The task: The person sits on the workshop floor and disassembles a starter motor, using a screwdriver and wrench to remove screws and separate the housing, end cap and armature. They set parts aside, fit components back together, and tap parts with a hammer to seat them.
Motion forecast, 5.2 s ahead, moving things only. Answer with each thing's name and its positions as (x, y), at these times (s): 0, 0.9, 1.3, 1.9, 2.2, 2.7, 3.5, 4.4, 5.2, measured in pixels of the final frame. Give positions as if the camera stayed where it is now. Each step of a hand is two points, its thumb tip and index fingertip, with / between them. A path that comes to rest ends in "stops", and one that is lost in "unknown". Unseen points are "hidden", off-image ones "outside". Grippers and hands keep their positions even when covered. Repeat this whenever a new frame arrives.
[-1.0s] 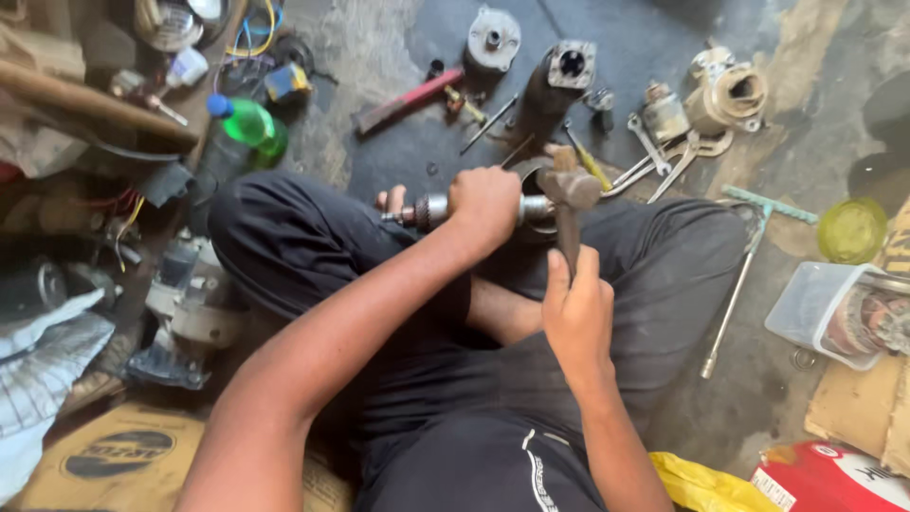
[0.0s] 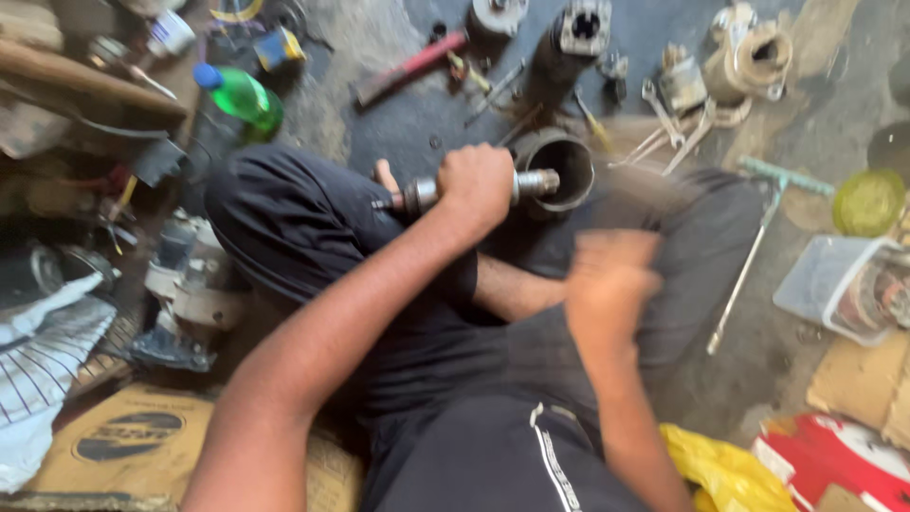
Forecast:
wooden-handled hammer: (634, 216) (576, 195) (572, 198) (607, 198) (577, 204) (585, 213) (580, 207) (773, 287) (574, 210)
starter armature with pinion shaft: (466, 191) (468, 196) (471, 202) (467, 201) (466, 203) (470, 208) stops
left hand: (493, 180)/(495, 179) (493, 196)/(494, 184) (507, 190)/(506, 185) (491, 208)/(493, 192) stops
right hand: (577, 238)/(596, 247) (570, 232)/(577, 235) (567, 235)/(579, 245) (591, 239)/(595, 244) (567, 240)/(575, 251) (579, 244)/(588, 256) (571, 244)/(576, 253) (616, 266)/(613, 271) (566, 243)/(574, 256)

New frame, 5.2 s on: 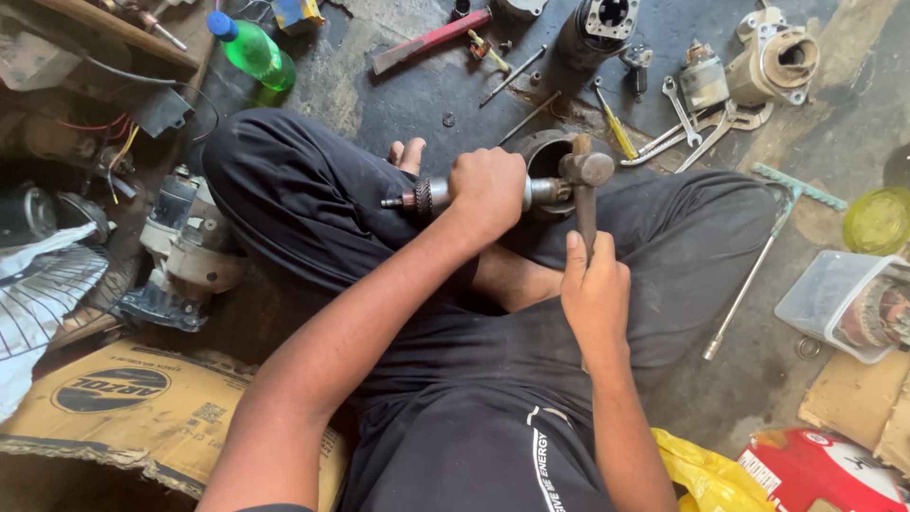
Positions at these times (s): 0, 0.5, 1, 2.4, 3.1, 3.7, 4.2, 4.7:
wooden-handled hammer: (586, 199) (752, 177) (615, 199) (619, 187) (586, 202) (750, 227) (710, 347) hidden
starter armature with pinion shaft: (473, 195) (477, 184) (455, 193) (467, 190) (470, 198) (467, 193) (534, 199) (525, 299)
left hand: (503, 188)/(505, 184) (503, 192)/(504, 180) (481, 197)/(481, 182) (493, 184)/(494, 180) (499, 178)/(500, 178) (493, 191)/(493, 185) (557, 235)/(534, 204) (524, 240)/(536, 244)
right hand: (575, 232)/(582, 247) (706, 223)/(676, 239) (600, 230)/(593, 245) (602, 224)/(604, 234) (587, 224)/(603, 241) (698, 257)/(708, 268) (692, 363)/(719, 370) (554, 326)/(558, 285)

